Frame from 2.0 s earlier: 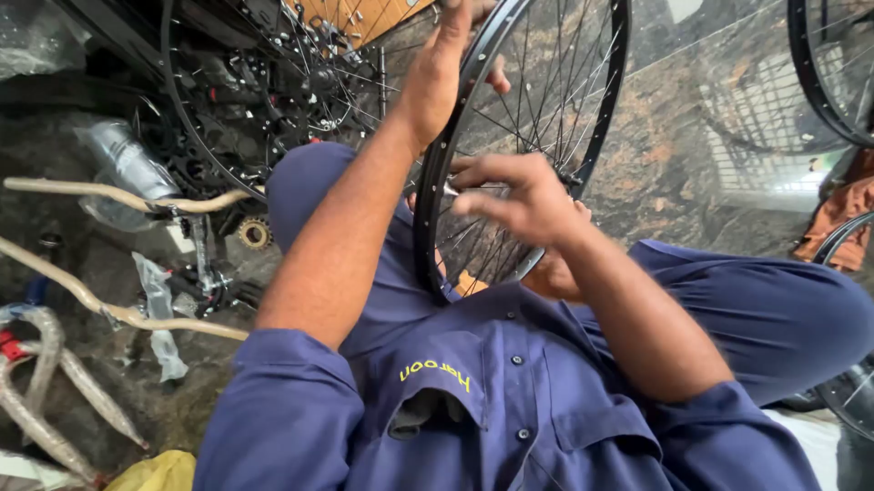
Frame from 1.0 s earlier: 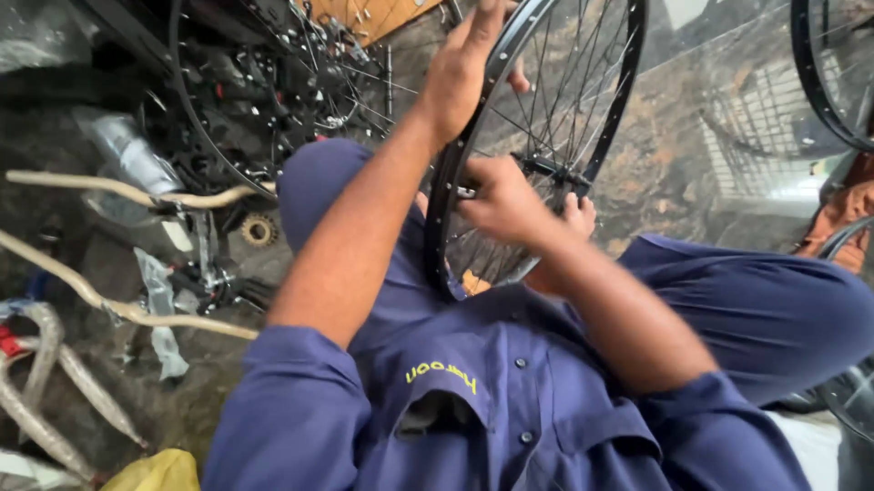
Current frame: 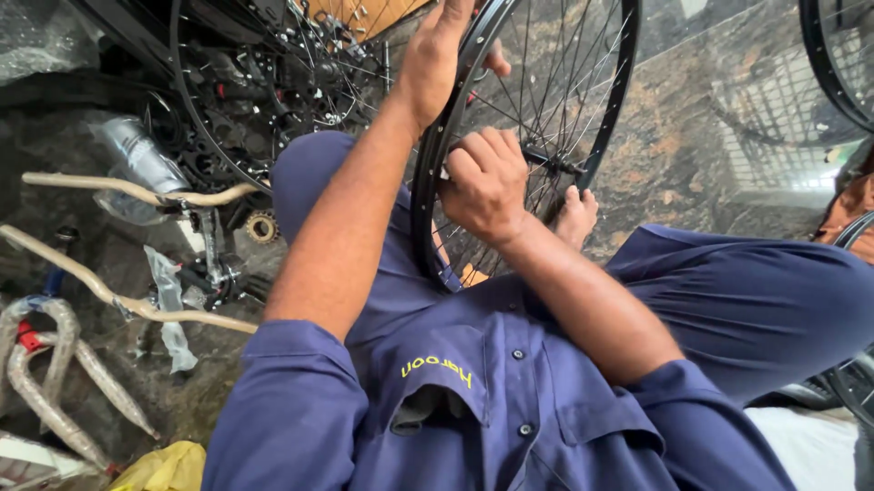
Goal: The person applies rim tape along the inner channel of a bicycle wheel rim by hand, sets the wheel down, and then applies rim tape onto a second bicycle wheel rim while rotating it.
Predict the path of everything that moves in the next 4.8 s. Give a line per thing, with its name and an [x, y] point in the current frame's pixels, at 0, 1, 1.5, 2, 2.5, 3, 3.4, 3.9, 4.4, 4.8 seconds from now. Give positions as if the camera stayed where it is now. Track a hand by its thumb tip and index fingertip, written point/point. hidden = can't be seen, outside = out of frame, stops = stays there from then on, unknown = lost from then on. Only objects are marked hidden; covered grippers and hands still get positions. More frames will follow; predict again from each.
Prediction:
black spoked bicycle wheel: [530, 139] [554, 125] [562, 135] [555, 159] [562, 160] [514, 150] [526, 150] [520, 136] [510, 128] [510, 137]
small silver spoke wrench: [447, 173] [523, 124] [521, 133] [458, 171] [464, 177] [504, 143] [436, 138] [430, 143] [424, 147] [422, 150]
left hand: outside/[499, 20] [467, 49]/[469, 54] [462, 80]/[463, 81] [454, 94]/[456, 88] [450, 141]/[451, 119] [423, 178]/[380, 98] [435, 89]/[413, 53] [421, 5]/[448, 11] [423, 2]/[438, 25] [433, 18]/[433, 16]
right hand: [446, 174]/[457, 166] [521, 136]/[524, 116] [517, 147]/[525, 125] [454, 160]/[444, 151] [460, 180]/[477, 166] [510, 155]/[513, 137] [442, 145]/[433, 129] [419, 149]/[426, 143] [428, 171]/[422, 138] [425, 164]/[429, 143]

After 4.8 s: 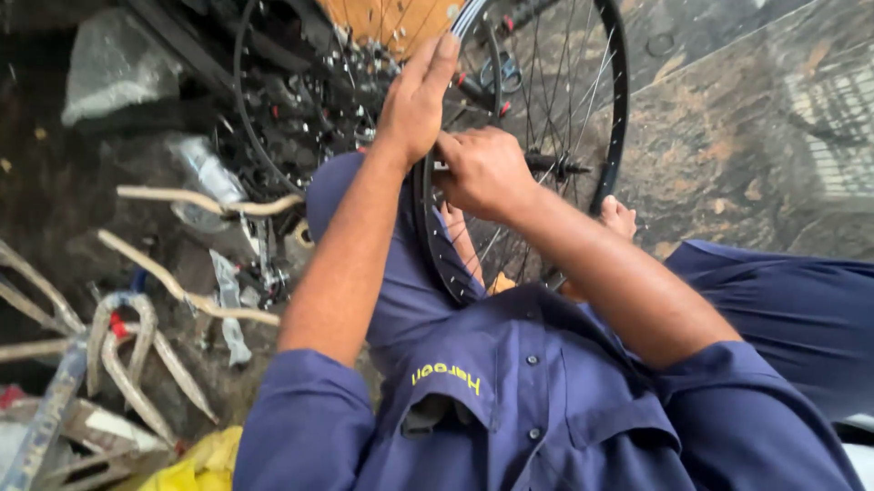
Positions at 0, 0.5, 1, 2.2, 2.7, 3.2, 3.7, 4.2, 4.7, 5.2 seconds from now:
black spoked bicycle wheel: [524, 150] [522, 148] [526, 148] [537, 159] [542, 150] [533, 152] [536, 160] [535, 149] [537, 146] [539, 137]
small silver spoke wrench: [441, 164] [448, 159] [447, 150] [485, 146] [478, 135] [463, 144] [471, 142] stops
left hand: [445, 44]/[451, 39] [451, 39]/[455, 34] [452, 37]/[462, 38] [469, 98]/[456, 63] [518, 21]/outside [503, 16]/[485, 3] [510, 26]/[491, 13] [508, 15]/outside [506, 19]/outside [509, 16]/outside
right hand: [444, 177]/[447, 157] [441, 186]/[442, 149] [454, 165]/[451, 139] [481, 160]/[484, 135] [486, 139]/[472, 128] [463, 147]/[465, 123] [464, 160]/[471, 127] [468, 148]/[465, 118] [458, 131]/[469, 129] [475, 138]/[449, 133]

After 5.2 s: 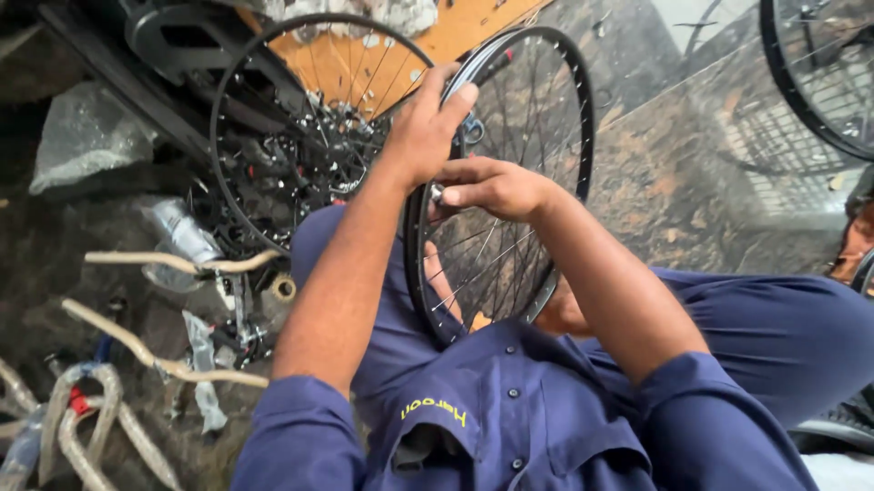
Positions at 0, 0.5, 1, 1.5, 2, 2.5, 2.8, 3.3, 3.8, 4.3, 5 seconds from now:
left hand: [466, 92]/[454, 71] [466, 95]/[450, 73] [468, 94]/[451, 70] [471, 93]/[457, 70] [464, 90]/[451, 71] [463, 89]/[455, 69] [464, 86]/[447, 66] [466, 88]/[455, 69] [440, 69]/[442, 62] stops
right hand: [445, 196]/[421, 191] [433, 215]/[430, 190] [442, 203]/[422, 193] [445, 205]/[435, 206] [434, 196]/[443, 176] [435, 204]/[441, 183] [432, 190]/[447, 185] [432, 208]/[427, 178] [444, 200]/[447, 182] [434, 190]/[449, 184] [433, 207]/[442, 175]

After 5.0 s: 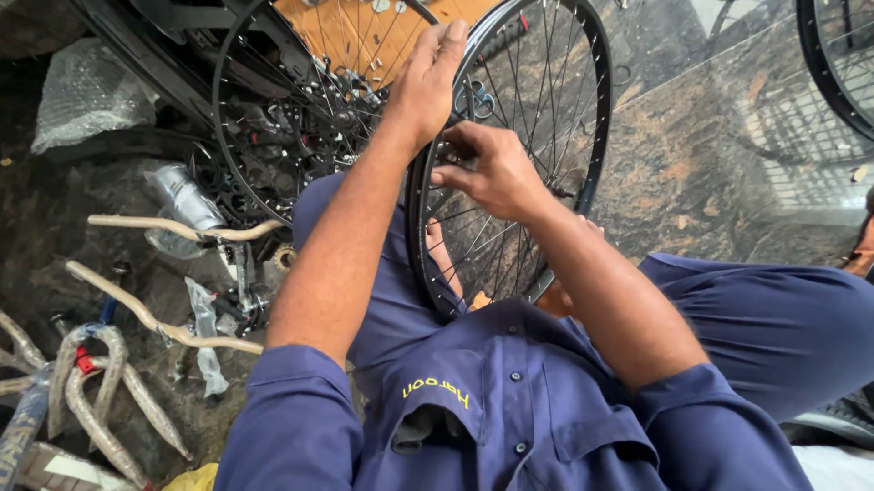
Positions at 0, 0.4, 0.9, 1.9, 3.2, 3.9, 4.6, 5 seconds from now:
black spoked bicycle wheel: [512, 164] [521, 169] [505, 175] [507, 172] [506, 166] [505, 171] [522, 182] [532, 199]
small silver spoke wrench: [448, 155] [461, 153] [477, 167] [441, 148] [447, 147] [448, 141] [497, 140] [517, 146]
left hand: [453, 31]/[453, 28] [460, 106]/[454, 76] [433, 189]/[394, 111] [439, 68]/[436, 54] [442, 64]/[442, 48] [440, 67]/[447, 59] [485, 156]/[471, 96] [505, 174]/[484, 110]
right hand: [438, 179]/[449, 146] [451, 171]/[457, 156] [472, 181]/[481, 162] [436, 141]/[427, 144] [433, 159]/[450, 137] [438, 164]/[443, 140] [502, 150]/[504, 134] [504, 156]/[499, 125]

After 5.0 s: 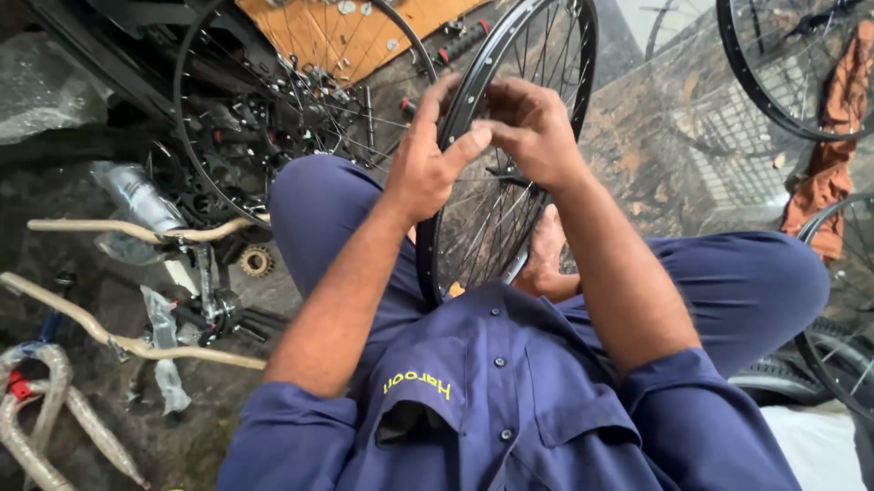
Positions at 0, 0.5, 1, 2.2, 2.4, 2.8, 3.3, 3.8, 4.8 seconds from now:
black spoked bicycle wheel: [505, 164] [531, 175] [590, 163] [568, 130] [578, 132] [582, 134] [577, 136] [614, 135] [736, 135]
small silver spoke wrench: [489, 115] [543, 112] [639, 139] hidden hidden hidden hidden hidden [676, 171]
left hand: [481, 137]/[458, 80] [512, 173]/[508, 108] [632, 178]/[627, 86] [543, 102]/[528, 120] [547, 105]/[531, 127] [547, 104]/[528, 121] [547, 105]/[527, 121] [706, 250]/[718, 146] [601, 239]/[575, 176]
right hand: [478, 124]/[472, 95] [562, 105]/[552, 103] [685, 117]/[660, 130] [601, 122]/[589, 139] [601, 131]/[590, 133] [605, 130]/[588, 135] [600, 138]/[582, 145] [616, 144]/[591, 146] [732, 140]/[666, 122]

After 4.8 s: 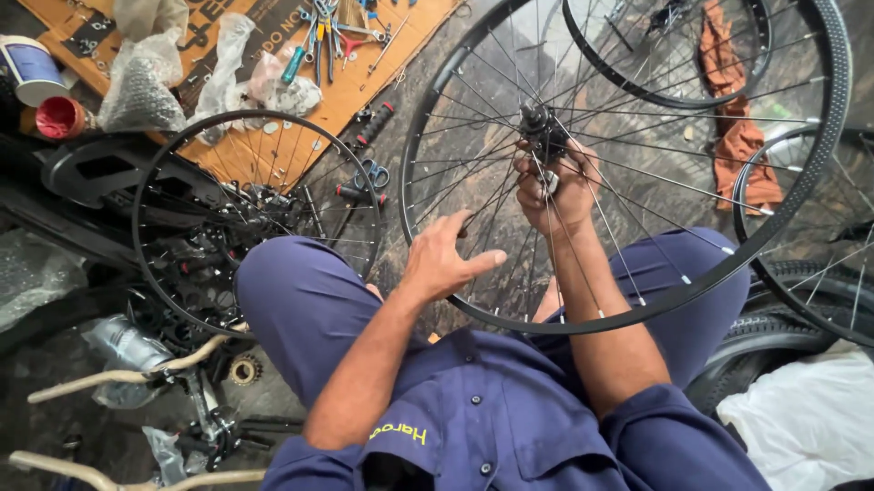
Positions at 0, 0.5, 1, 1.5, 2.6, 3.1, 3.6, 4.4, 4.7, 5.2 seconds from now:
black spoked bicycle wheel: [580, 136] [581, 131] [485, 147] [503, 152] [466, 193] [471, 196] [478, 202] [474, 203] [480, 204] [482, 203]
small silver spoke wrench: [548, 180] [552, 185] hidden hidden [494, 182] [456, 193] [455, 194] [447, 202] [460, 208] [453, 210]
left hand: [501, 258]/[467, 210] [489, 257]/[482, 221] [469, 245]/[476, 232] [449, 214]/[476, 215] [425, 254]/[405, 165] [434, 266]/[405, 183] [441, 275]/[412, 191] [436, 287]/[408, 202] [444, 285]/[418, 202] [449, 303]/[408, 230]
right hand: [579, 141]/[523, 143] [586, 135]/[538, 145] [492, 188]/[493, 178] [480, 205]/[476, 205] [490, 186]/[497, 170] [460, 204]/[463, 192] [450, 209]/[455, 191] [451, 210]/[444, 193] [444, 228]/[443, 194] [459, 215]/[454, 204]

